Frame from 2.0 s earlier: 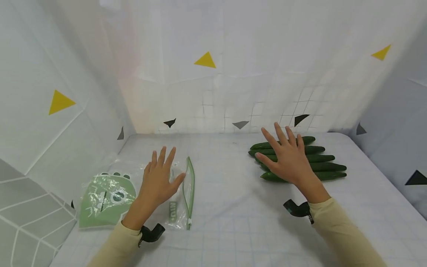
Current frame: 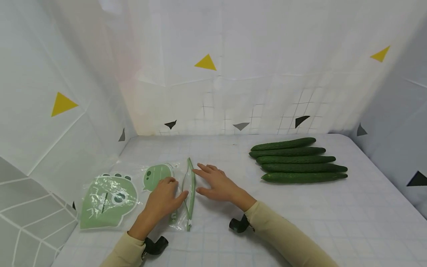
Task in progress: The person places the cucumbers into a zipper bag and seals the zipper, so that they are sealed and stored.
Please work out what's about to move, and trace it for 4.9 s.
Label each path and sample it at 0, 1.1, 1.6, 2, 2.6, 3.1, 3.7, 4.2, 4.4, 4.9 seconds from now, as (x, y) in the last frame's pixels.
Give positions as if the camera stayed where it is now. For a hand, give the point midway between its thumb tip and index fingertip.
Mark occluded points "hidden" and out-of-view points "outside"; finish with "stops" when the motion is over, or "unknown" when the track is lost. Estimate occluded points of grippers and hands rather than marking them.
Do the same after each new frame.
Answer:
left hand: (186, 190) (184, 187) (179, 182) (179, 185) (170, 177) (173, 176) (168, 185) (172, 178) stops
right hand: (199, 179) (194, 188) stops

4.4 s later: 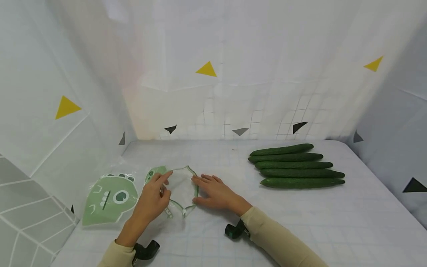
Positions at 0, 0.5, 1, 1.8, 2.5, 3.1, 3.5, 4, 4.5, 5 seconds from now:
right hand: (197, 189) (206, 184) (239, 171) (284, 167) (308, 169) (321, 175) (327, 182) (330, 185) (327, 187) (329, 183)

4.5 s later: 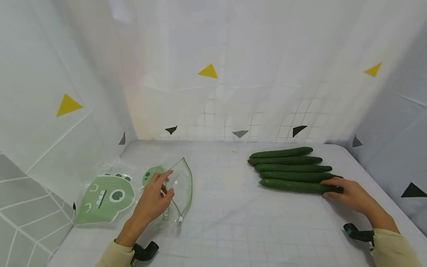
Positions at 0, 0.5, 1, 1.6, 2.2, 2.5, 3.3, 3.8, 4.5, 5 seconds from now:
clear zipper bag with green dinosaur print: (135, 193) (135, 193) (135, 193) (135, 193) (135, 193) (135, 193) (135, 192) (136, 192) (142, 191) (146, 190)
long green cucumber: (302, 188) (302, 185) (297, 182) (290, 176) (284, 174) (279, 171) (257, 168) (246, 168) (230, 173) (221, 175)
right hand: (327, 190) (328, 186) (324, 182) (317, 178) (313, 177) (307, 176) (283, 174) (272, 173) (256, 176) (246, 180)

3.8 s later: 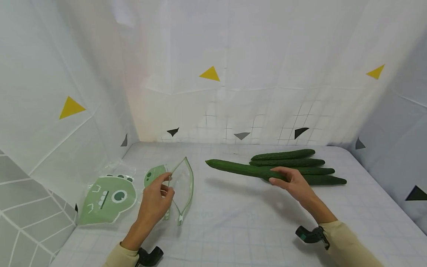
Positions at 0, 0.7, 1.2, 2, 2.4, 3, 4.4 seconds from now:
clear zipper bag with green dinosaur print: (137, 193) (143, 192) (148, 191) (154, 192) (156, 193) stops
long green cucumber: (247, 170) (231, 174) (223, 176) (209, 175) (205, 175) (195, 176) (191, 178)
left hand: (176, 181) (181, 181) (186, 182) (191, 185) stops
right hand: (273, 175) (257, 178) (247, 181) (232, 181) (228, 182) (216, 181) (218, 185)

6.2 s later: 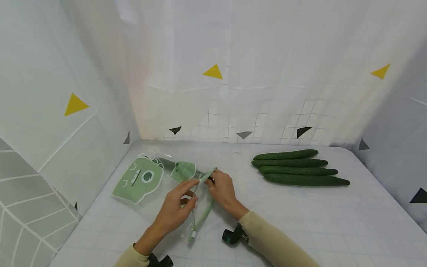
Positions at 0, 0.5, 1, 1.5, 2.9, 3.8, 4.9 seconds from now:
left hand: (203, 190) (203, 195) (204, 202) (208, 198) stops
right hand: (209, 180) (214, 181) (216, 181) (220, 176) (295, 161) (326, 169) (332, 181)

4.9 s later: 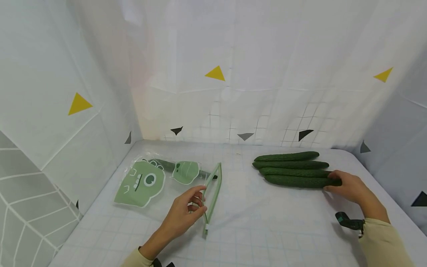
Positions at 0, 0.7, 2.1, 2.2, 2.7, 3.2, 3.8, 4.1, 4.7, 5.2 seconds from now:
long green cucumber: (306, 182) (305, 184) (296, 180) (294, 178) (284, 175) (272, 181) (254, 185) (245, 185) (231, 185) (218, 185)
right hand: (333, 183) (331, 186) (320, 182) (319, 181) (308, 179) (295, 183) (277, 187) (270, 188) (254, 187) (241, 187)

